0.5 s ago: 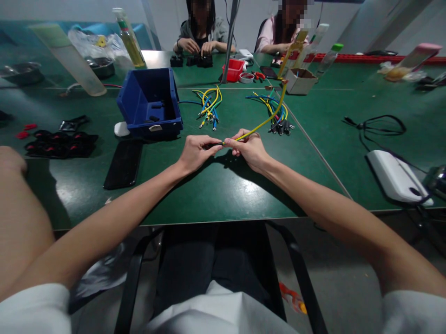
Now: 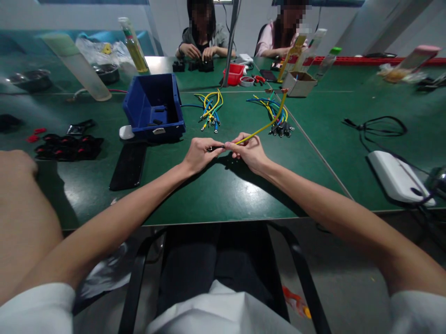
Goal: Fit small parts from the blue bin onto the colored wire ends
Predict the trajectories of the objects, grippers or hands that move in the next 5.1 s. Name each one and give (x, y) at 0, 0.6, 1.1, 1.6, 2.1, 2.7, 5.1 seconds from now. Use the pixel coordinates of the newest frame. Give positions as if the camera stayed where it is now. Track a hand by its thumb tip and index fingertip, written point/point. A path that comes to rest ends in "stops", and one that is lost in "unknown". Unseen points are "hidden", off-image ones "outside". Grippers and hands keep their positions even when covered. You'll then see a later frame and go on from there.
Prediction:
yellow-green wire: (268, 124) (267, 120) (264, 117) (260, 110) (259, 106) (234, 106) (223, 101)
small black sleeve: (219, 147) (219, 143) (220, 144) (230, 155) (233, 152) (231, 150) hidden
left hand: (226, 150)/(227, 148) (225, 146)/(224, 145) (226, 147)/(226, 147) (236, 147)/(237, 158) (236, 158)/(236, 159) (237, 158)/(230, 160) (227, 150)/(224, 152)
right hand: (224, 143)/(234, 145) (227, 135)/(234, 140) (225, 136)/(233, 141) (230, 129)/(235, 136) (229, 132)/(229, 133) (229, 132)/(225, 131) unknown

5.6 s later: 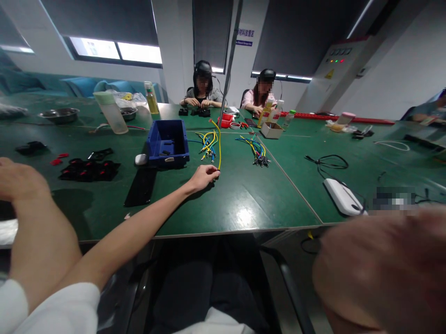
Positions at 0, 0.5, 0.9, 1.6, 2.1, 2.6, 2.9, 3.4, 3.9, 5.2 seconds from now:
yellow-green wire: (220, 143) (219, 141) (224, 137) (232, 139) (241, 138) (247, 136) (251, 133) (256, 132) (261, 135) (260, 142)
small black sleeve: hidden hidden hidden (219, 168) (224, 164) (235, 162) (237, 162) hidden hidden hidden
left hand: (222, 174)/(219, 176) (221, 172)/(219, 174) (222, 169)/(220, 173) (219, 172)/(219, 168) (217, 173)/(219, 171) (207, 165)/(205, 172) (198, 156)/(198, 167) (182, 153)/(179, 155) (182, 154)/(177, 157) (179, 150)/(180, 147)

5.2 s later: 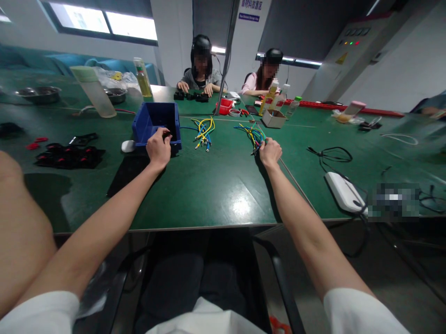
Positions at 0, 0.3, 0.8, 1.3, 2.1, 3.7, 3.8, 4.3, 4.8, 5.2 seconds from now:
yellow wire: hidden hidden hidden hidden hidden hidden (208, 123) (213, 131) (221, 123) (230, 127)
left hand: (169, 137)/(170, 133) (168, 137)/(169, 134) (168, 137)/(168, 132) (185, 149)/(191, 150) (206, 153)/(204, 143) unknown
right hand: (264, 143)/(265, 141) (264, 144)/(267, 141) (265, 144)/(267, 143) (265, 140)/(265, 135) (257, 140)/(254, 135) (227, 151)/(227, 152) (225, 152)/(227, 153) (214, 147)/(208, 151) (214, 142)/(216, 145) (218, 141)/(222, 144)

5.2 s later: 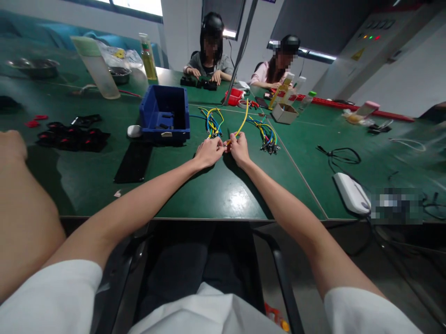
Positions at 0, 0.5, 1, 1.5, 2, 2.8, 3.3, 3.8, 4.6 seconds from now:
yellow wire: (245, 119) (258, 119) (255, 119) (255, 118) (250, 121) (265, 121) (267, 122) stops
left hand: (221, 147)/(222, 149) (214, 142)/(223, 138) unknown
right hand: (231, 132)/(233, 136) (230, 133)/(238, 136) (225, 142)/(234, 140) (224, 144)/(231, 141) (224, 145)/(231, 142) (229, 141)/(236, 140) stops

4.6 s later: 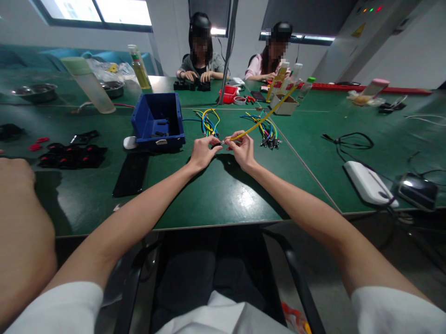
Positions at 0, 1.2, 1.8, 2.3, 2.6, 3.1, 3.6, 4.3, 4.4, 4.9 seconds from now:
yellow wire: (264, 118) (260, 116) (261, 115) (260, 115) (261, 117) (258, 129) (259, 122) (260, 122) (259, 123) (255, 131)
right hand: (225, 138)/(233, 138) (224, 140)/(231, 139) (224, 142)/(230, 140) (223, 143)/(228, 142) (222, 145)/(227, 144) (221, 148)/(227, 146) stops

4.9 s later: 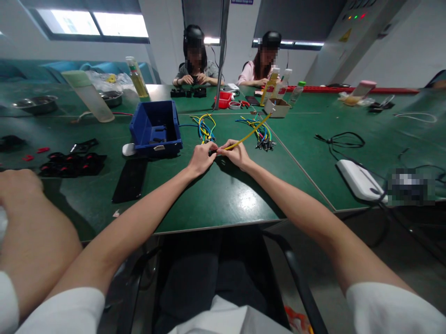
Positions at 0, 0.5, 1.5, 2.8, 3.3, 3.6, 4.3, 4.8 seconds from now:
yellow wire: (249, 135) (250, 137) (250, 135) (249, 138) (254, 138) (255, 139) (247, 119) (254, 117)
right hand: (217, 151)/(223, 151) (218, 150)/(222, 150) (216, 151)/(221, 152) (215, 151)/(220, 151) (219, 148)/(222, 148) (219, 148)/(223, 148) (216, 149)/(225, 143) (219, 147)/(226, 142)

